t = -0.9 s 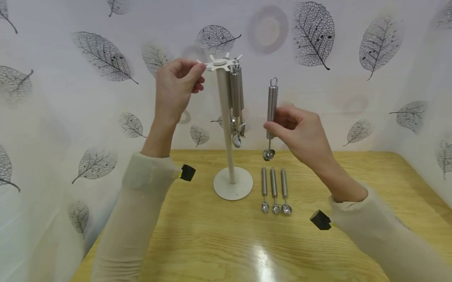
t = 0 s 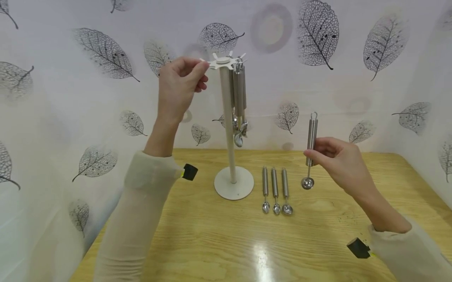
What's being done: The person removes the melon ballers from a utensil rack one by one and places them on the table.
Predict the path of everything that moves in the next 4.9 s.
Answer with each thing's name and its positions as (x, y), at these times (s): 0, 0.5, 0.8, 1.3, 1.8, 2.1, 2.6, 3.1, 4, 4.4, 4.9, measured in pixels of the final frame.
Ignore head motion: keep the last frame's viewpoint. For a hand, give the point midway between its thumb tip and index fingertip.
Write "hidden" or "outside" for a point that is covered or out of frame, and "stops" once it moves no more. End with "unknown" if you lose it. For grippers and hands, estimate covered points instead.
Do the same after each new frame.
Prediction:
small steel melon baller: (311, 151) (317, 163) (316, 171) (311, 186) (303, 193) (301, 195) stops
right hand: (307, 150) (313, 162) (312, 168) (305, 180) (301, 187) (299, 189) (297, 190) (296, 188) (296, 190) (299, 187) (294, 168)

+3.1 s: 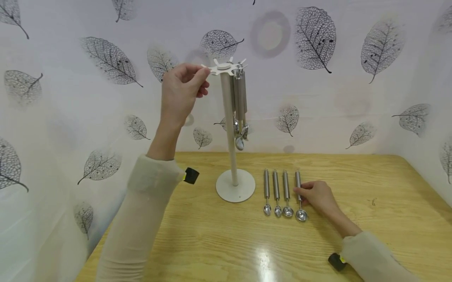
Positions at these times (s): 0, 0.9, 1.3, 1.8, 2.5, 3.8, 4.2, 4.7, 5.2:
right hand: (297, 190) (296, 192) (299, 189) (294, 169) (272, 141) (244, 108) (239, 107) (231, 109) (235, 108)

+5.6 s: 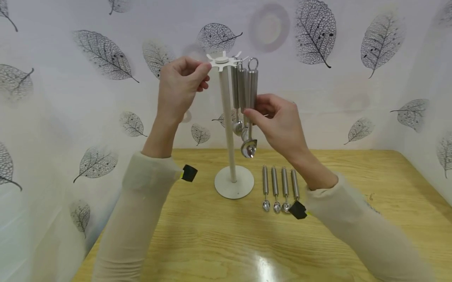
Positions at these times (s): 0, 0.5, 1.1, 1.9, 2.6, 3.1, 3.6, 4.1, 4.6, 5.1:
large steel scoop: (251, 108) (300, 132) (326, 164) (325, 184) (317, 195) (313, 198) (311, 199) (311, 199) (311, 199) (315, 221)
right hand: (247, 107) (295, 127) (323, 159) (321, 175) (314, 185) (311, 187) (309, 192) (308, 193) (308, 193) (305, 169)

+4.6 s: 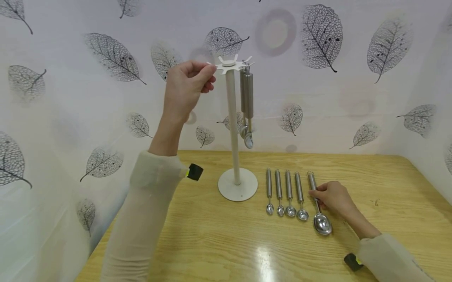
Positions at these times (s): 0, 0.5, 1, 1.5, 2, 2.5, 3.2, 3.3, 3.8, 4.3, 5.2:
large steel scoop: (249, 108) (249, 108) (249, 108) (249, 108) (244, 111) (242, 112) (242, 112) (242, 112) (254, 107) (298, 122) (341, 153)
left hand: (214, 69) (214, 68) (209, 66) (210, 63) (210, 62) (207, 59) (212, 68) stops
right hand: (312, 197) (310, 173) (283, 140) (258, 121) (243, 111) (237, 113) (236, 113) (237, 113) (249, 109) (292, 125) (337, 154)

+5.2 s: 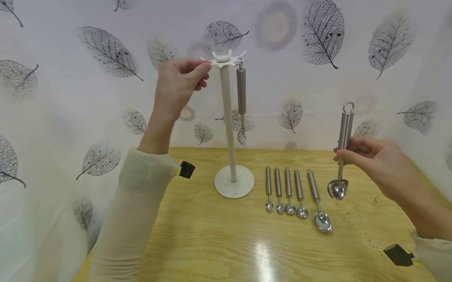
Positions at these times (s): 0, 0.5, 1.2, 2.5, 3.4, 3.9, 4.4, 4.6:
large steel scoop: (343, 151) (352, 171) (345, 193) (334, 201) stops
right hand: (338, 152) (348, 168) (342, 186) (332, 192) (332, 195) (325, 177) (292, 146) (281, 136)

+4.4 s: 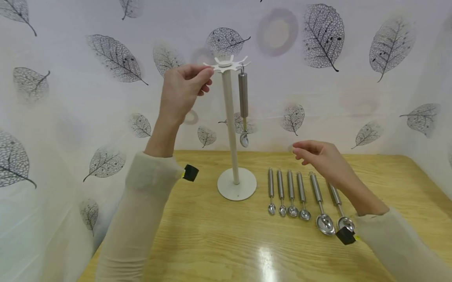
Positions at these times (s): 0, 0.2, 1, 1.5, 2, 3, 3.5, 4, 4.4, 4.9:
large steel scoop: (244, 107) (244, 107) (244, 107) (244, 106) (246, 104) (287, 118) (321, 138) (348, 154) (362, 166) (370, 179)
right hand: (294, 148) (283, 138) (252, 107) (241, 103) (242, 101) (283, 116) (318, 133) (344, 152) (358, 162) (367, 172)

